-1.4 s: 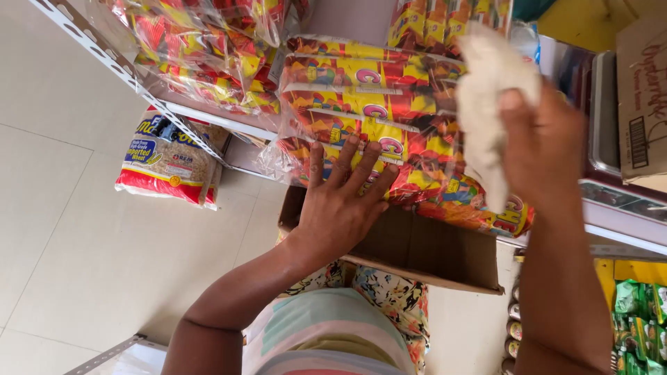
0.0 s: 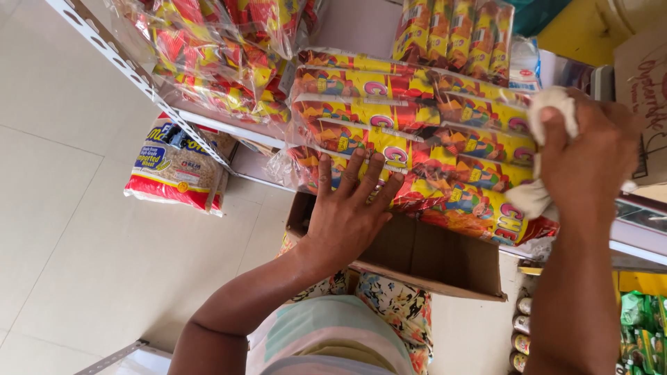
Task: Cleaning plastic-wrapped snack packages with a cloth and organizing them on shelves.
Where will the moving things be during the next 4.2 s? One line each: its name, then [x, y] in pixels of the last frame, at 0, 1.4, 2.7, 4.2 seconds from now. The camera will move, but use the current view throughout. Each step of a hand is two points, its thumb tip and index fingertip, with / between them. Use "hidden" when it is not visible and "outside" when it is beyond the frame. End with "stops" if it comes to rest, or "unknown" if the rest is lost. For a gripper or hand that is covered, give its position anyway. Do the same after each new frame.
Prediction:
white cleaning cloth: [547, 141] [572, 191] [561, 141] [573, 197]
right hand: [555, 114]/[569, 92] [567, 181]/[589, 173] [565, 158]/[569, 129] [583, 189]/[608, 192]

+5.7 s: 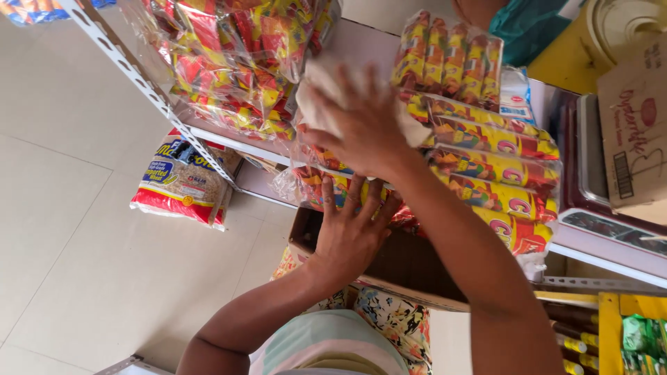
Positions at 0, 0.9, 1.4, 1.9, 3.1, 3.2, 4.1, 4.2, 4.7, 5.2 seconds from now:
white cleaning cloth: [339, 104] [514, 142] [475, 136] [522, 150] [531, 200] [550, 206] [451, 166] [476, 176] [580, 205] [397, 137]
left hand: [387, 228]/[395, 190] [388, 230]/[394, 190] [386, 230]/[394, 189] [385, 228]/[395, 189] [384, 228]/[402, 190] [383, 226]/[402, 188] [384, 223]/[407, 189] [382, 225]/[403, 186] [384, 223]/[401, 187] [380, 221]/[381, 205]
right hand: [304, 136]/[311, 85] [511, 105]/[527, 139] [474, 172]/[466, 143] [506, 178]/[527, 169] [507, 221]/[520, 218] [530, 224]/[541, 219] [448, 196]/[459, 176] [474, 201]/[486, 190] [606, 210]/[597, 189] [361, 180]/[367, 134]

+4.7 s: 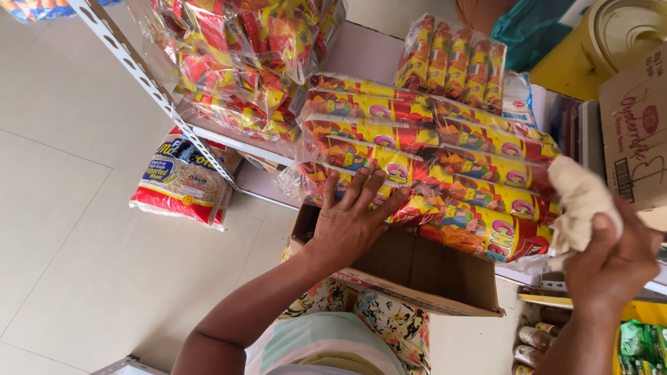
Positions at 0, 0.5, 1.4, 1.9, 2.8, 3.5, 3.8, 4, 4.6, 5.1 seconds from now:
white cleaning cloth: [580, 206] [401, 136] [558, 203] [457, 135] [518, 133] [506, 136] [552, 181] [544, 247] [456, 165] [477, 187]
left hand: [385, 222]/[403, 186] [382, 220]/[383, 203] [385, 216]/[398, 185] [378, 216]/[395, 179] [392, 219]/[406, 183] [387, 216]/[400, 185] [383, 213]/[400, 184] [382, 212]/[400, 184] [386, 213]/[403, 186] [384, 216]/[404, 189]
right hand: [607, 212]/[598, 191] [364, 178]/[371, 132] [572, 203]/[574, 205] [413, 164]/[426, 129] [518, 149]/[519, 127] [493, 133]/[497, 117] [549, 184]/[554, 170] [551, 234]/[564, 222] [424, 202]/[449, 145] [439, 236]/[454, 194]

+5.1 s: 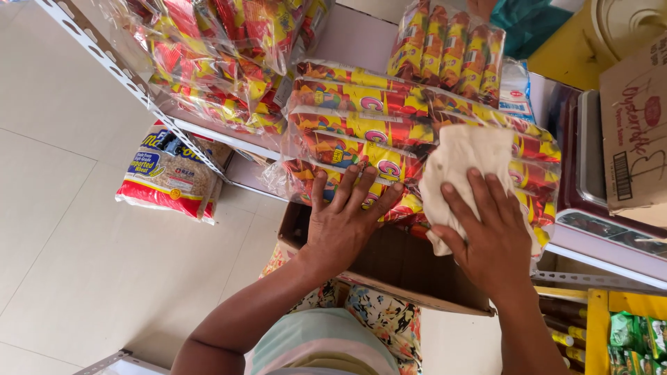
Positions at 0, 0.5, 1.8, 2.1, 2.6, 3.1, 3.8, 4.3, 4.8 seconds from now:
white cleaning cloth: [471, 177] [463, 241] [311, 72] [328, 106] [383, 112] [297, 110] [423, 140] [364, 111] [295, 106]
left hand: [377, 211]/[396, 182] [414, 268]/[412, 213] [339, 93]/[336, 84] [408, 137]/[402, 122] [424, 143]/[441, 106] [309, 110]/[311, 98] [450, 181]/[462, 147] [385, 138]/[381, 109] [309, 116]/[303, 105]
right hand: [434, 228]/[448, 186] [468, 277]/[475, 255] [470, 207]/[514, 177] [472, 205]/[514, 173] [477, 208]/[517, 178] stops

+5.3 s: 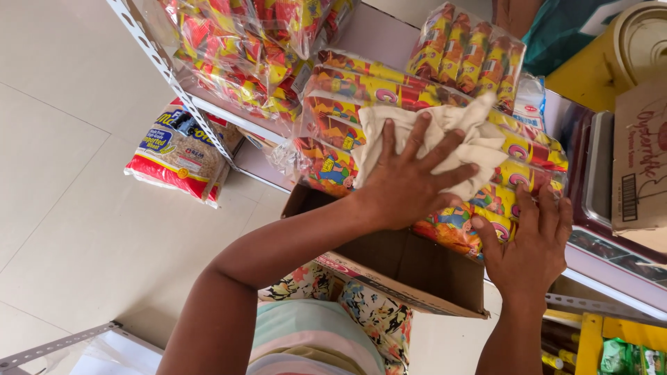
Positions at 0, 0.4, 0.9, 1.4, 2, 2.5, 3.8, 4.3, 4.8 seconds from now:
white cleaning cloth: [432, 144] [375, 98] [318, 82] [341, 134] [468, 152] [418, 139] [354, 111] [343, 118] [364, 120]
left hand: [456, 200]/[473, 165] [392, 136]/[390, 99] [328, 112]/[318, 92] [372, 173]/[374, 149] [475, 201]/[477, 171] [429, 180]/[416, 159] [368, 145]/[359, 119] [367, 140]/[356, 111] [386, 158]/[377, 120]
right hand: [474, 216]/[521, 188] [474, 216]/[520, 191] [470, 216]/[517, 192] [475, 215]/[520, 192] [504, 212]/[530, 184] [493, 213]/[529, 186] [476, 222]/[515, 196] stops

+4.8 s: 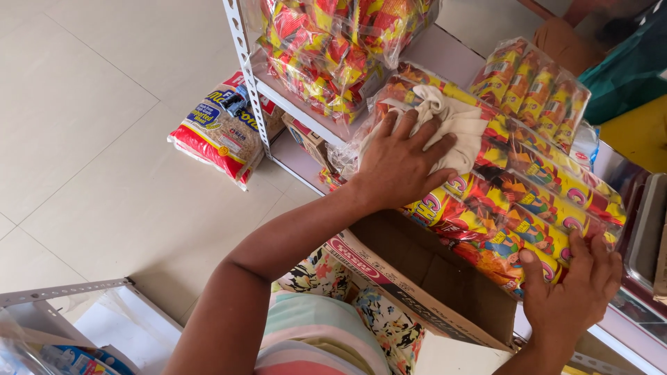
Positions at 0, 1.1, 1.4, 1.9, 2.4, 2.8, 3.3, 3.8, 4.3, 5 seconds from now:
white cleaning cloth: [438, 130] [516, 215] [520, 221] [517, 218] [411, 120] [395, 117] [605, 225] [496, 177] [609, 243] [520, 159]
left hand: [453, 171]/[450, 133] [524, 274]/[541, 226] [529, 265]/[534, 229] [519, 262]/[533, 226] [414, 160]/[410, 125] [400, 133]/[396, 103] [509, 221]/[527, 167] [454, 154]/[446, 116] [451, 156]/[444, 115] [456, 144]/[449, 103]
right hand: [524, 250]/[575, 235] [521, 259]/[571, 237] [519, 259]/[575, 238] [556, 266]/[574, 236] [556, 263]/[575, 240] [550, 261]/[589, 236] [647, 226]/[625, 192] [486, 176]/[488, 152] [646, 251]/[640, 240] [503, 187]/[518, 167]

